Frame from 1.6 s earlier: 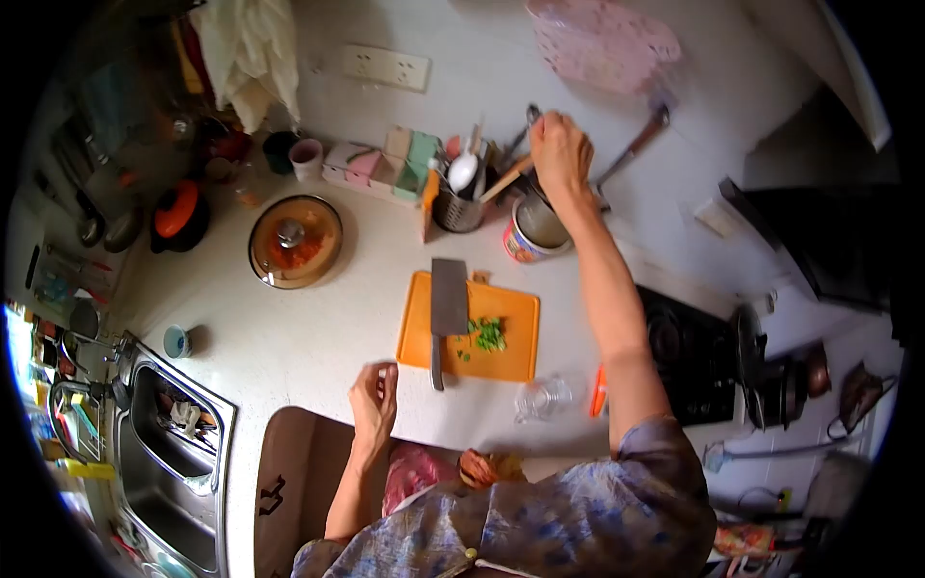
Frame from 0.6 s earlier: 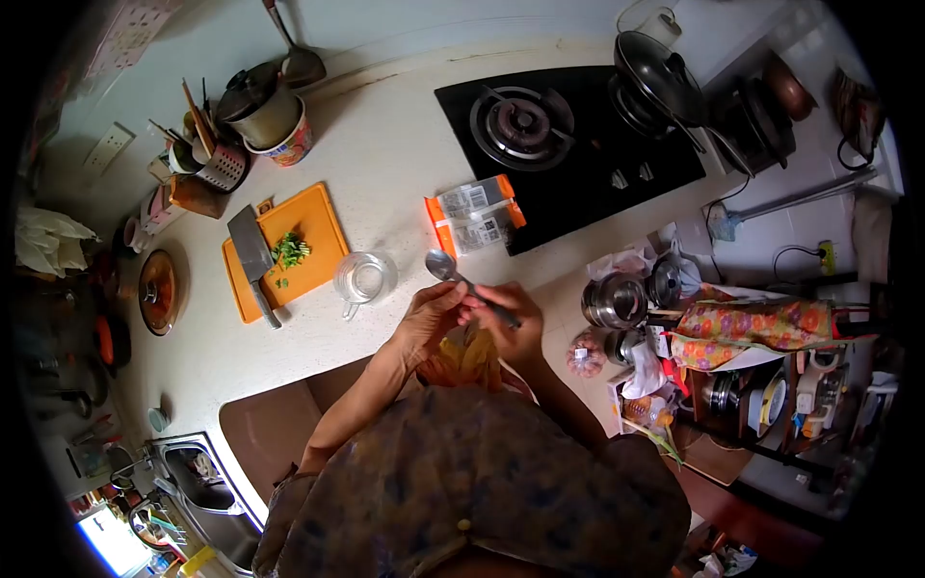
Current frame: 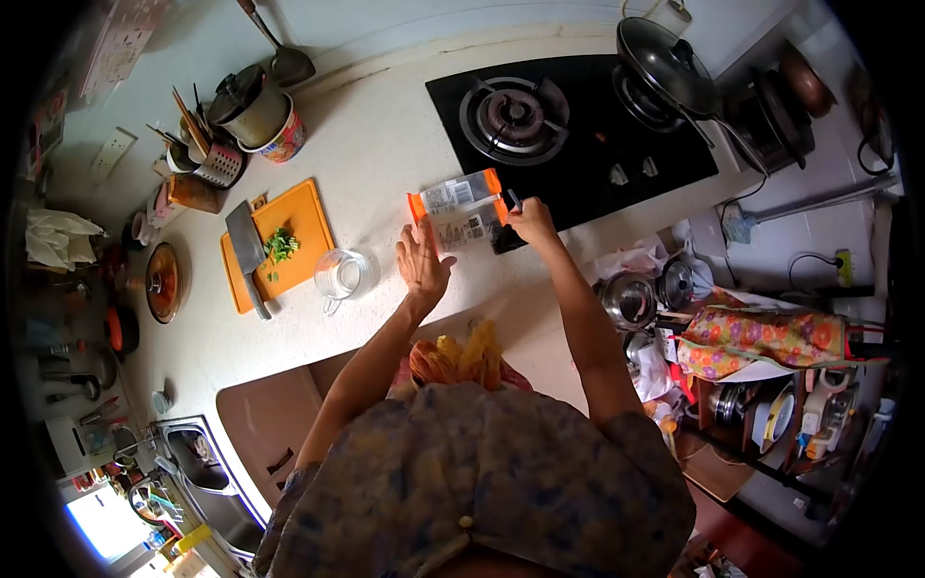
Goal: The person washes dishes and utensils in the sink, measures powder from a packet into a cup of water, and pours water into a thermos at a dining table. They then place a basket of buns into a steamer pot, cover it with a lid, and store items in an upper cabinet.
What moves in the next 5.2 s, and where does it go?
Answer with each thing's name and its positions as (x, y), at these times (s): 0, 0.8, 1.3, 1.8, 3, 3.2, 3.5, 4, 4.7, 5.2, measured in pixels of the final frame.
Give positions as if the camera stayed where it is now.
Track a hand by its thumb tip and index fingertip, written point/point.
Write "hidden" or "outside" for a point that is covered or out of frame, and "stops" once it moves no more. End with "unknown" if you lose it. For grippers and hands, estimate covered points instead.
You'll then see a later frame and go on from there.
metal spoon with dark handle: (515, 202) (446, 238) (485, 186) (455, 276) (352, 379) (340, 369) (335, 362) (361, 371) (380, 388) (385, 337)
orange and white powder packet: (460, 211) (432, 229) (447, 230) (404, 242) (412, 258) (406, 258) (400, 259) (405, 269) (399, 268) (398, 264)
left hand: (447, 261)/(423, 217) (393, 258)/(403, 249) (355, 280)/(360, 277) (357, 283)/(355, 259) (331, 292)/(320, 258) (330, 290)/(322, 256) (332, 294)/(324, 260) (342, 302)/(332, 268) (337, 298)/(335, 262) (345, 288)/(338, 257)
right hand: (504, 213)/(515, 218) (428, 169)/(433, 206) (437, 182)/(433, 167) (430, 240)/(414, 231) (373, 454)/(364, 404) (353, 442)/(344, 390) (333, 434)/(330, 385) (338, 417)/(348, 374) (331, 396)/(345, 346) (346, 348)/(359, 317)

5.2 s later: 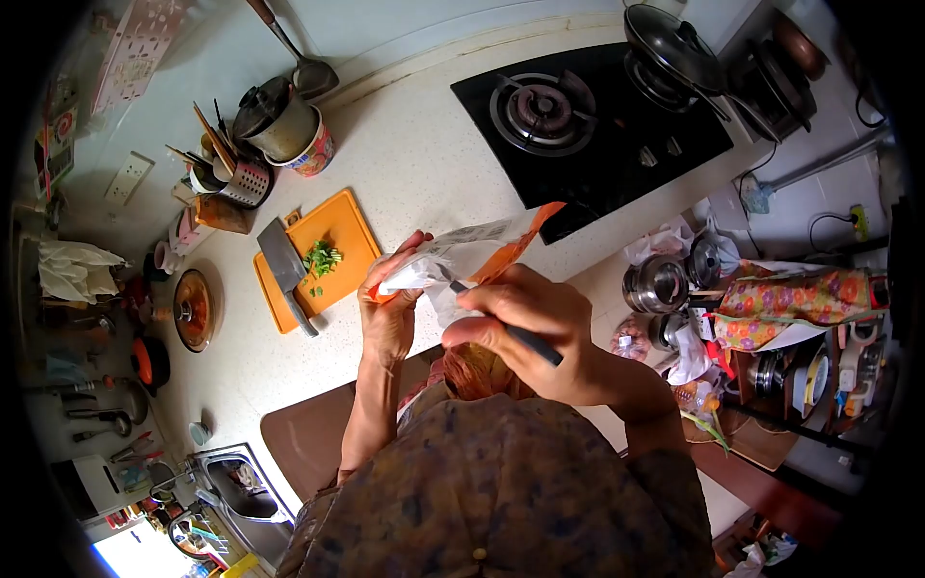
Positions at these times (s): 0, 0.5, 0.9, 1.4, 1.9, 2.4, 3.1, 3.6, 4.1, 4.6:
metal spoon with dark handle: (499, 318) (545, 270) (561, 285) (541, 296) (512, 299) (507, 294) (467, 294) (469, 292) (471, 293) (457, 273)
orange and white powder packet: (460, 260) (471, 262) (471, 278) (453, 308) (435, 326) (432, 331) (412, 338) (414, 338) stops
left hand: (421, 284)/(411, 253) (440, 281)/(435, 261) (445, 301)/(440, 280) (428, 336)/(420, 312) (415, 353)/(406, 331) (413, 357)/(404, 336) (397, 369)/(386, 348) (400, 370)/(388, 350) (401, 371)/(391, 353) (397, 381)/(396, 371)
right hand: (455, 337)/(469, 301) (558, 258)/(544, 265) (579, 278)/(568, 283) (563, 280)/(547, 292) (526, 284)/(520, 292) (524, 270)/(516, 285) (478, 272)/(476, 284) (484, 264)/(480, 281) (487, 260)/(483, 281) (477, 229)/(474, 258)

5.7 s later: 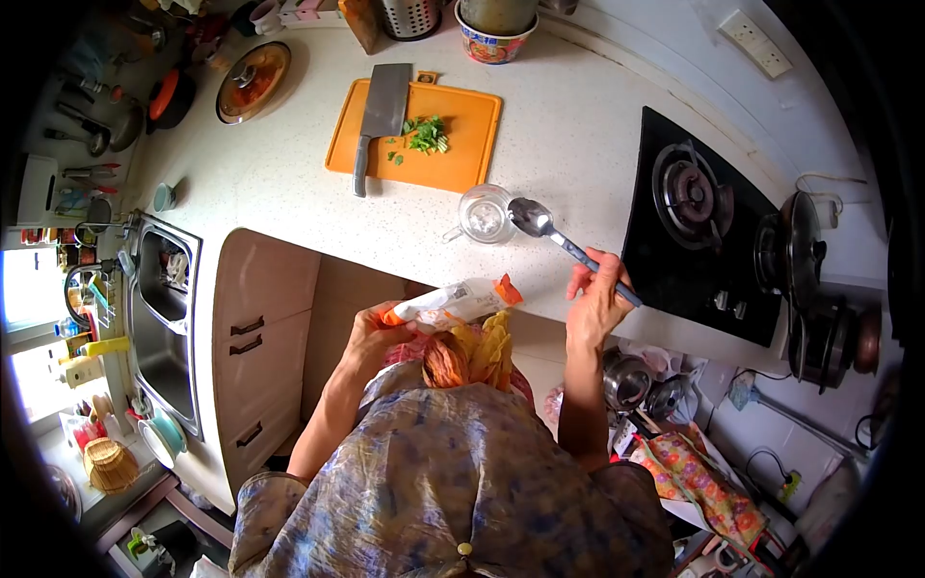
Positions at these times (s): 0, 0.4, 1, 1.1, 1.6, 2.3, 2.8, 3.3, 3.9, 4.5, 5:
metal spoon with dark handle: (571, 249) (589, 278) (577, 308) (577, 318) (699, 301) (650, 281) (611, 238) (612, 245) (612, 245) hidden hidden
orange and white powder packet: (454, 302) (458, 302) (473, 306) (475, 306) (560, 272) (589, 242) stops
clear glass mug: (486, 214) (486, 214) (486, 214) (486, 214) (486, 214) (486, 214) (488, 214) (496, 229) (635, 466) (663, 519) (679, 533)
left hand: (416, 326)/(419, 311) (419, 326)/(423, 310) (431, 321)/(436, 306) (435, 321)/(441, 305) (521, 291)/(523, 282) (562, 263)/(552, 251) (459, 234)/(454, 234) (481, 243)/(462, 260) (631, 475)/(611, 480) (666, 524)/(655, 524) (682, 540)/(670, 545)
right hand: (609, 255)/(590, 255) (646, 293)/(618, 290) (598, 344)/(598, 316) (589, 357)/(597, 323) (743, 355)/(719, 327) (678, 316)/(661, 294) (633, 280)/(622, 272) (591, 373)/(580, 363) (556, 533)/(555, 523) outside outside

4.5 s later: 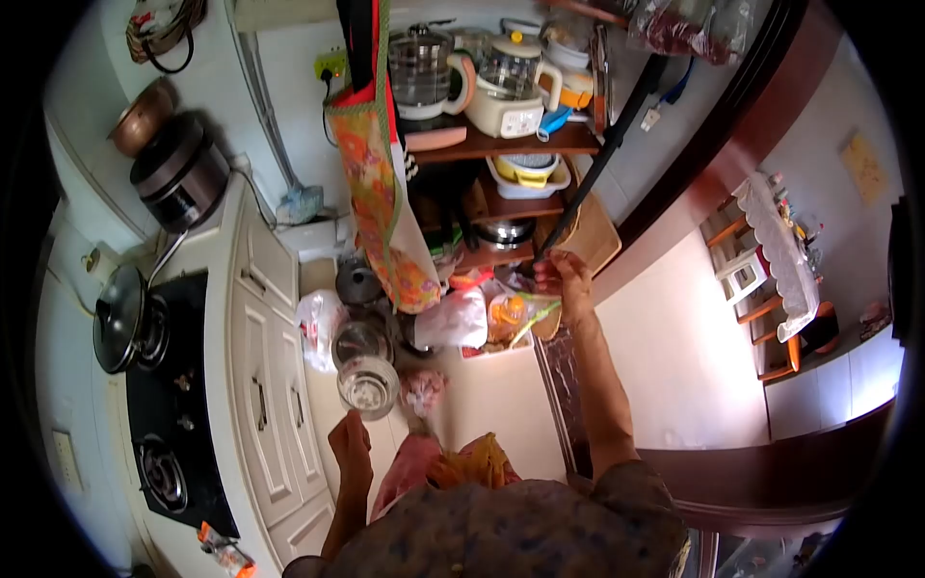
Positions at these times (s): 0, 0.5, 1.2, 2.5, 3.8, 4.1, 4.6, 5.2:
clear glass mug: (369, 386) (391, 308) (445, 249) (451, 274) (459, 291) (466, 296) (473, 298) (481, 296)
glass kettle with cream lid and yellow knob: (512, 69) (512, 69) (515, 58) (522, 222) (523, 249) (522, 253) (524, 247) (530, 251)
left hand: (352, 410)/(355, 439) (376, 333)/(383, 367) (451, 269)/(467, 305) (444, 306)/(460, 330) (448, 325)/(460, 349) (450, 329)/(461, 356) (461, 330)/(471, 357) (467, 326)/(477, 353)
right hand: (557, 254)/(547, 254) (560, 76)/(566, 78) (546, 59)/(545, 66) (589, 209)/(597, 199) (602, 244)/(611, 218) (606, 250)/(614, 223) (608, 247)/(618, 222) (612, 252)/(619, 230)

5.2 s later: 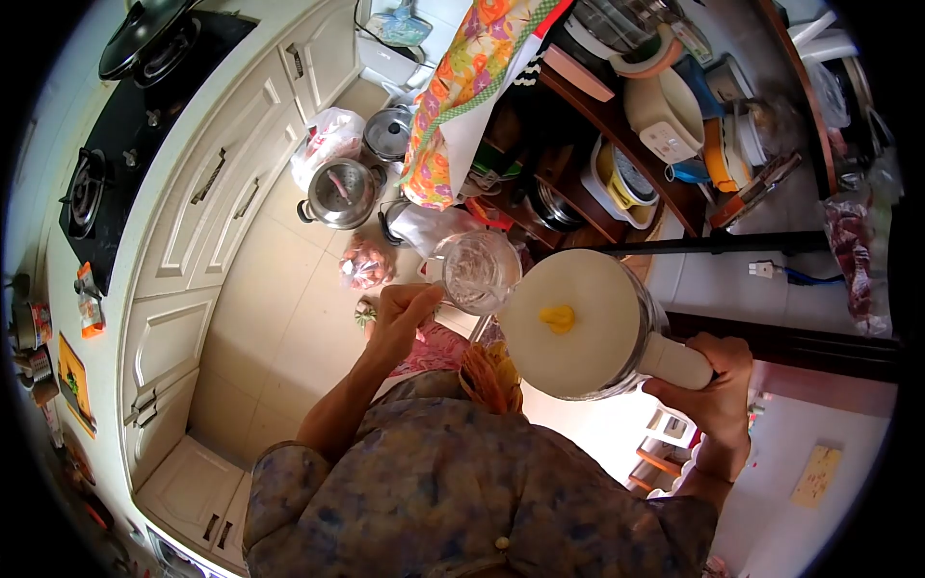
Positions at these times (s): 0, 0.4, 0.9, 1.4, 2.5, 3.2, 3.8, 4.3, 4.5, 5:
clear glass mug: (476, 272) (481, 278) (491, 273) (511, 270) (553, 211) (556, 242) (625, 371) (667, 475) (675, 485) (706, 480)
glass kettle with cream lid and yellow knob: (581, 324) (589, 314) (598, 318) (621, 313) (741, 105) (706, 95) (711, 96) (711, 96) (711, 96) hidden
left hand: (434, 289)/(419, 322) (441, 294)/(425, 325) (452, 289)/(435, 321) (474, 282)/(451, 313) (511, 235)/(481, 275) (513, 261)/(473, 300) (599, 362)/(567, 368) (666, 457)/(652, 454) (677, 468)/(667, 465) (713, 464)/(708, 460)
right hand: (644, 389)/(672, 377) (649, 378)/(678, 369) (656, 378)/(685, 369) (676, 371)/(700, 362) (769, 145)/(761, 146) (735, 150)/(730, 151) (595, 393)/(595, 387) (650, 498)/(686, 477) (666, 499)/(690, 488) (701, 479)/(707, 481)

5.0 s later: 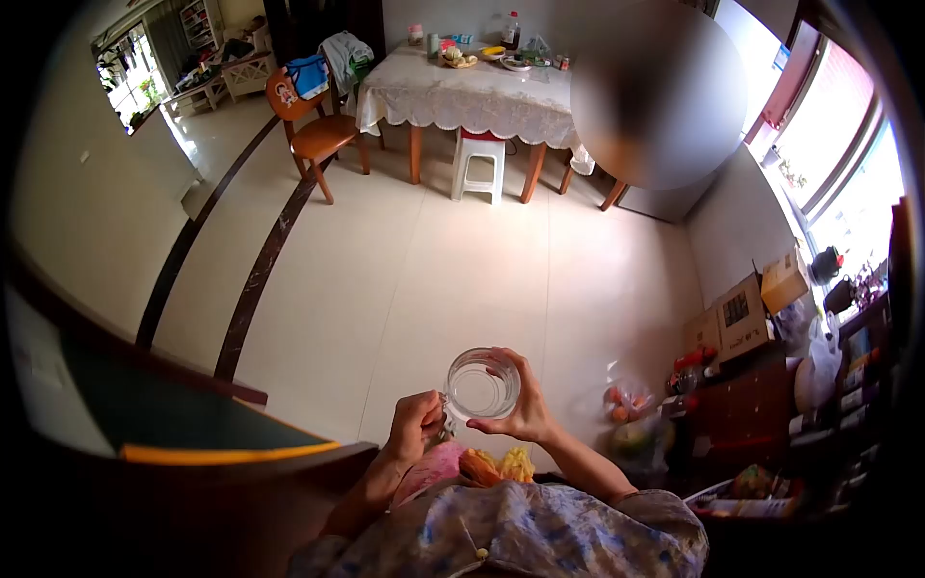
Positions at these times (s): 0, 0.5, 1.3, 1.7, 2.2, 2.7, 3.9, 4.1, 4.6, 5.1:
clear glass mug: (481, 384) (488, 174) (448, 76) (444, 66) stops
pale green thermos body: (434, 48) (434, 48) (434, 48) (434, 48) (434, 48) (434, 48) (418, 44) (412, 46) (399, 48) (401, 41)
pale green thermos lid: (434, 38) (434, 38) (434, 38) (434, 38) (434, 38) (434, 38) (417, 31) (412, 30) (418, 31) (419, 50)
left hand: (432, 392)/(420, 421) (455, 161)/(456, 174) (431, 70)/(432, 68) (430, 67)/(431, 66) (429, 70)/(430, 70) (425, 50)/(419, 45) (423, 42)/(420, 38) (417, 44)/(414, 40) (403, 46)/(402, 43) (406, 40)/(404, 35)
right hand: (472, 423)/(494, 350) (483, 175)/(501, 142) (444, 71)/(454, 61) (442, 63)/(451, 54) (439, 65)/(448, 59) (434, 33)/(441, 32) (414, 31)/(423, 30) (409, 30)/(415, 29) (416, 35)/(417, 29) (415, 55)/(419, 46)

